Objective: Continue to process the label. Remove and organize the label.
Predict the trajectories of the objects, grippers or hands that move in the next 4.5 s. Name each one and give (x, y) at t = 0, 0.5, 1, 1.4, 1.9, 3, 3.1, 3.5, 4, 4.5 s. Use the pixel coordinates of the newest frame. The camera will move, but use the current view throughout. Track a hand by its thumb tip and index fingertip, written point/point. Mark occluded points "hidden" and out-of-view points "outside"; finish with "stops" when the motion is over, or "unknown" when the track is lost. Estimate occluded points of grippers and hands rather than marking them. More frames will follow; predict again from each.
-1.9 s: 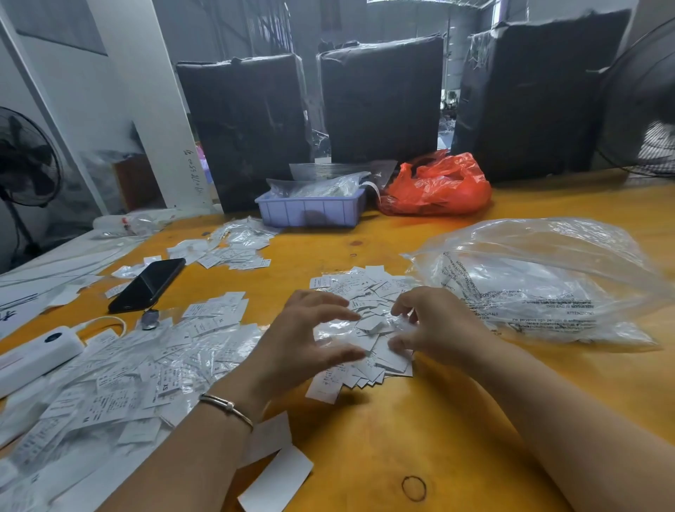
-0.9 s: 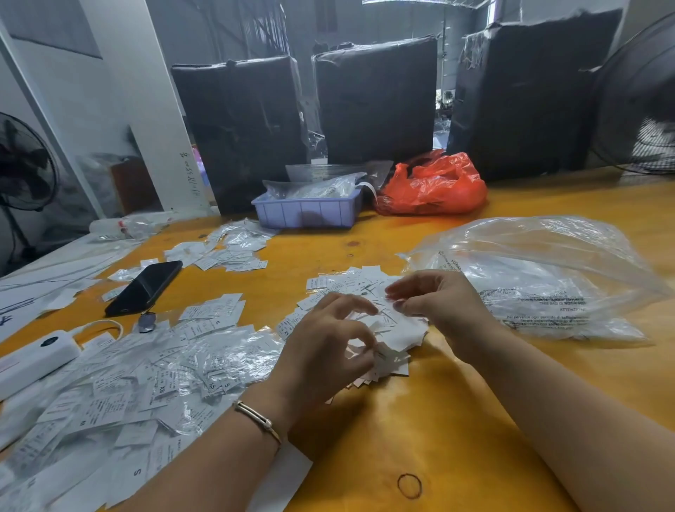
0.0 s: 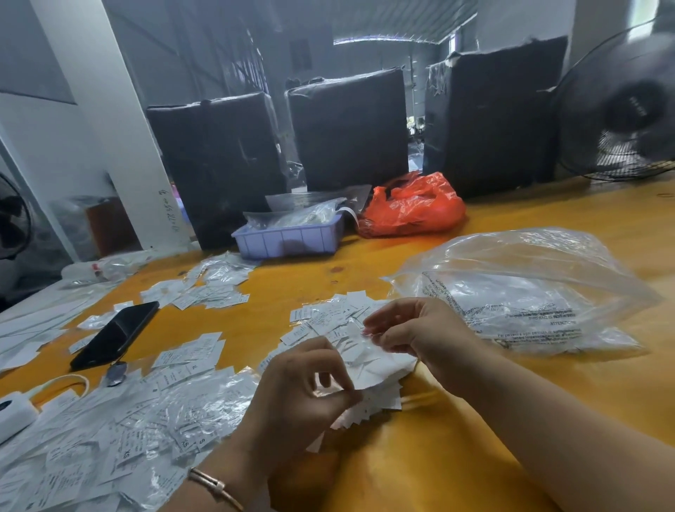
small white printed label: hidden (342, 363) (336, 375) (326, 346) (328, 345) (342, 356) (342, 356) (382, 292) (380, 298) (377, 304)
small clear plastic sleeve: hidden hidden hidden hidden hidden (346, 336) (344, 338) (335, 343) (327, 345) (334, 344)
left hand: (363, 395)/(349, 394) (327, 366)/(328, 341) (325, 384)/(334, 379) (319, 348)/(320, 352) (316, 356)/(322, 351) (328, 357)/(337, 353) (328, 359)/(336, 352) (316, 353)/(324, 338) (338, 371)/(325, 315) (334, 360)/(329, 357)
right hand: (385, 350)/(366, 328) (381, 359)/(360, 343) (381, 349)/(359, 324) (374, 317)/(362, 308) (361, 376)/(348, 371) (360, 354)/(362, 339) (357, 340)/(355, 336) (378, 301)/(384, 292) (338, 354)/(342, 362) (369, 316)/(372, 279)

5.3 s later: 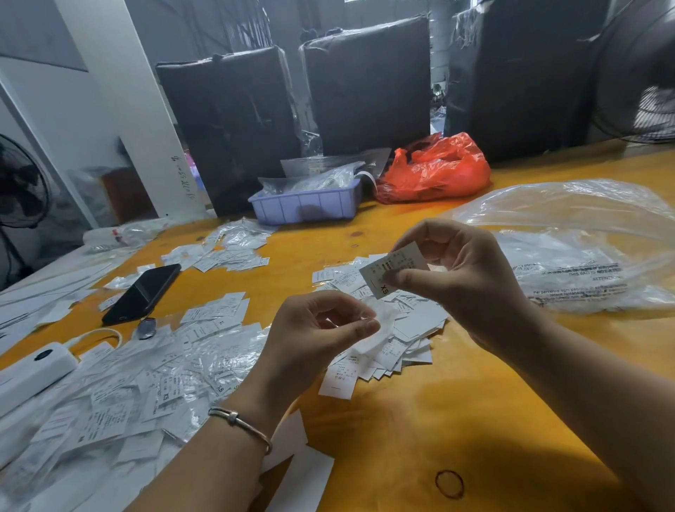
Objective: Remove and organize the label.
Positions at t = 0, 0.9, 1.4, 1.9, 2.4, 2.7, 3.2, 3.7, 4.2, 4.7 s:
small white printed label: (394, 270) (387, 281) (378, 296) (365, 332) hidden hidden hidden hidden hidden hidden
small clear plastic sleeve: (372, 321) (366, 303) (368, 324) (365, 330) hidden hidden hidden hidden hidden hidden
small white printed label: (368, 339) (368, 339) (368, 339) (368, 339) (368, 339) (362, 336) (362, 325) (396, 278) (391, 296) (385, 318)
small clear plastic sleeve: hidden hidden hidden hidden hidden (332, 320) (334, 334) (347, 330) (354, 302) (362, 302)
left hand: (380, 327)/(375, 319) (372, 317)/(369, 313) (373, 317)/(375, 322) (369, 313)/(373, 314) (264, 293)/(279, 305) (294, 317)/(301, 317) (350, 335)/(354, 321) (342, 316)/(347, 311) (349, 295)/(351, 295) (357, 307)/(363, 299)
right hand: (384, 280)/(394, 261) (389, 281)/(390, 275) (380, 283)/(372, 263) (362, 298)/(363, 309) (375, 350)/(352, 312) (368, 340)/(359, 325) (369, 324)/(371, 325) (408, 278)/(400, 257) (360, 314)/(356, 318) (371, 304)/(371, 308)

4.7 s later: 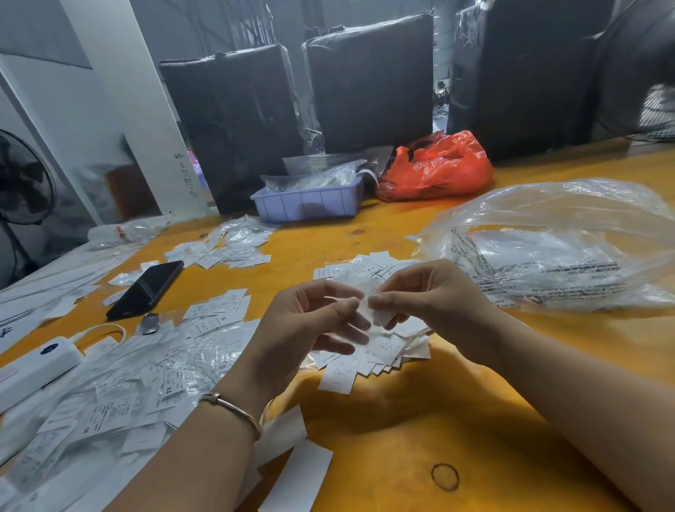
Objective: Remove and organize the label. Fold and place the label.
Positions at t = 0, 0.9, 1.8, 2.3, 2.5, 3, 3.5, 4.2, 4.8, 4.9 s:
small white printed label: (384, 315) (373, 323) (403, 252) (380, 250) (378, 258) (377, 280) (361, 307) (354, 327) (351, 335) (340, 330)
small clear plastic sleeve: (362, 299) (354, 293) (363, 300) (361, 298) (361, 298) (361, 303) (359, 313) (354, 325) (351, 332) (340, 327)
left hand: (357, 303)/(363, 296) (355, 305)/(347, 306) (354, 300)/(356, 303) (358, 305)/(353, 300) (358, 304)/(353, 300) (357, 300)/(353, 298) (360, 304)/(358, 306) (352, 310)/(367, 297) (352, 309)/(359, 307) (340, 302)/(349, 304)
right hand: (371, 300)/(371, 305) (363, 311)/(363, 315) (401, 267)/(405, 233) (395, 239)/(390, 244) (391, 243)/(386, 251) (386, 269)/(384, 275) (378, 287)/(370, 278) (368, 312)/(371, 308) (367, 298)/(372, 306) (368, 293)/(375, 302)

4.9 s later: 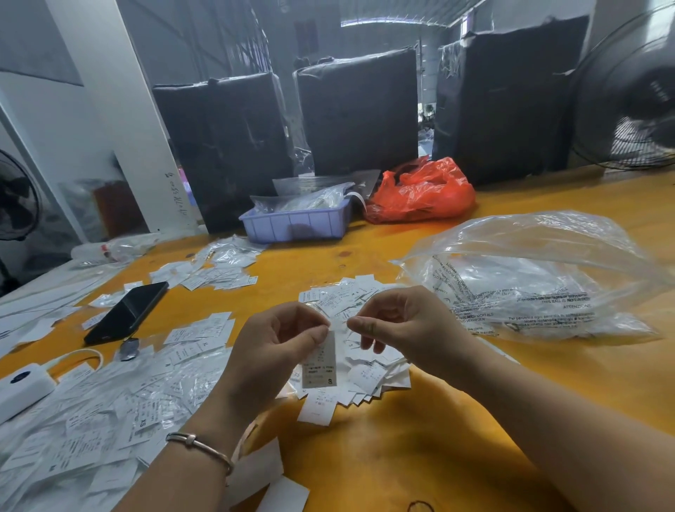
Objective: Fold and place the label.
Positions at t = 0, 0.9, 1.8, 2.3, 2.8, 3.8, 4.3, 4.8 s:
small clear plastic sleeve: hidden hidden (314, 347) (342, 338) (323, 336) (335, 319) (339, 315) (348, 321)
left hand: (321, 330)/(330, 332) (278, 340)/(288, 333) (329, 344)/(338, 325) (338, 343)/(337, 291) (325, 327)/(321, 335) (342, 331)/(340, 336) (334, 323)/(335, 329) (340, 329)/(341, 333)
right hand: (348, 322)/(355, 331) (454, 285)/(445, 290) (470, 263)/(467, 264) (357, 336)/(353, 328) (359, 333)/(355, 319) (340, 316)/(339, 323) (350, 320)/(369, 323) (361, 319)/(343, 322)

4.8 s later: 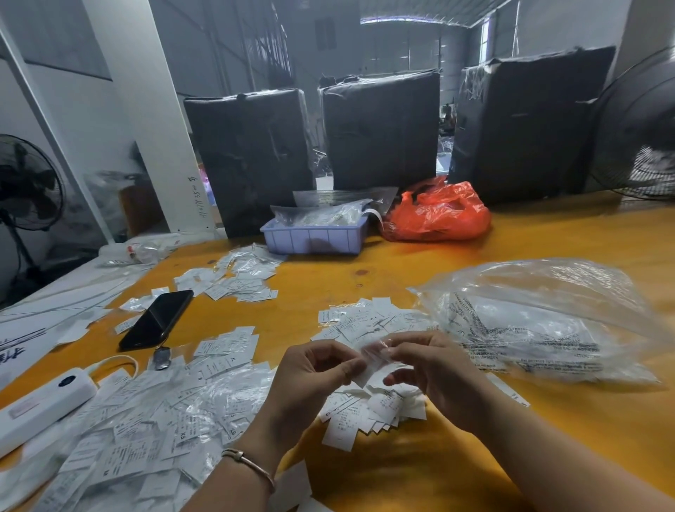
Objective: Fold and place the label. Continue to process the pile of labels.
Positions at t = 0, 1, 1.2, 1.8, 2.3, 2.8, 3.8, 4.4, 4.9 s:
small white printed label: (368, 368) (392, 356) (408, 326) (384, 332) (382, 338) (384, 349) (371, 360) (366, 376) hidden
small clear plastic sleeve: (372, 356) (367, 359) (361, 355) (363, 356) (365, 356) (366, 361) (364, 370) (365, 380) (303, 379)
left hand: (366, 364)/(365, 366) (355, 364)/(360, 360) (359, 360)/(354, 355) (362, 364)/(357, 357) (364, 369)/(360, 360) (364, 368)/(363, 362) (356, 352)/(372, 360) (375, 377)/(371, 353) (307, 346)/(318, 343)
right hand: (384, 354)/(368, 357) (383, 359)/(389, 345) (404, 338)/(403, 294) (392, 324)/(391, 313) (394, 330)/(392, 321) (395, 340)/(391, 336) (388, 346)/(384, 337) (381, 359)/(371, 353) (406, 346)/(401, 335)

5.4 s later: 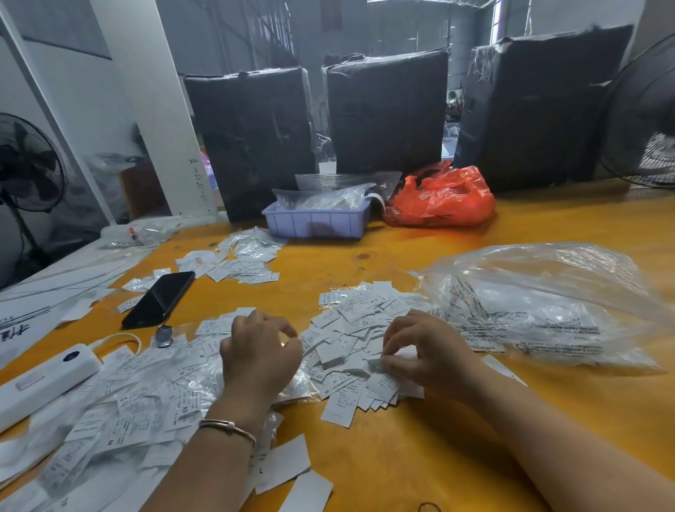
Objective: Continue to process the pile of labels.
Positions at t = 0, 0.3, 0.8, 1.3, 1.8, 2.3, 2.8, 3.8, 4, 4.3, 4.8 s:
small white printed label: (381, 364) (379, 344) (363, 346) (366, 350) (367, 347) (380, 364) (370, 351) (379, 353) (382, 358) (384, 361) (369, 339)
small clear plastic sleeve: hidden hidden hidden hidden (419, 317) (383, 343) (386, 339) (386, 321) (379, 337) (382, 334) (371, 335)
left hand: (290, 335)/(297, 333) (378, 352)/(374, 321) (358, 346)/(361, 347) (360, 350)/(365, 352) (367, 352)/(364, 355) (378, 363)/(382, 358) (365, 356)/(368, 355) (377, 363)/(374, 360) (379, 365)/(377, 360) (380, 364)/(379, 359) (365, 343)/(371, 337)
right hand: (375, 359)/(382, 359) (385, 328)/(383, 333) (491, 302)/(482, 293) (498, 300)/(489, 305) (422, 304)/(429, 303) (376, 348)/(380, 334) (382, 341)/(383, 343) (394, 328)/(393, 325) (384, 349)/(378, 344) (385, 331)/(387, 337) (374, 335)/(377, 328)

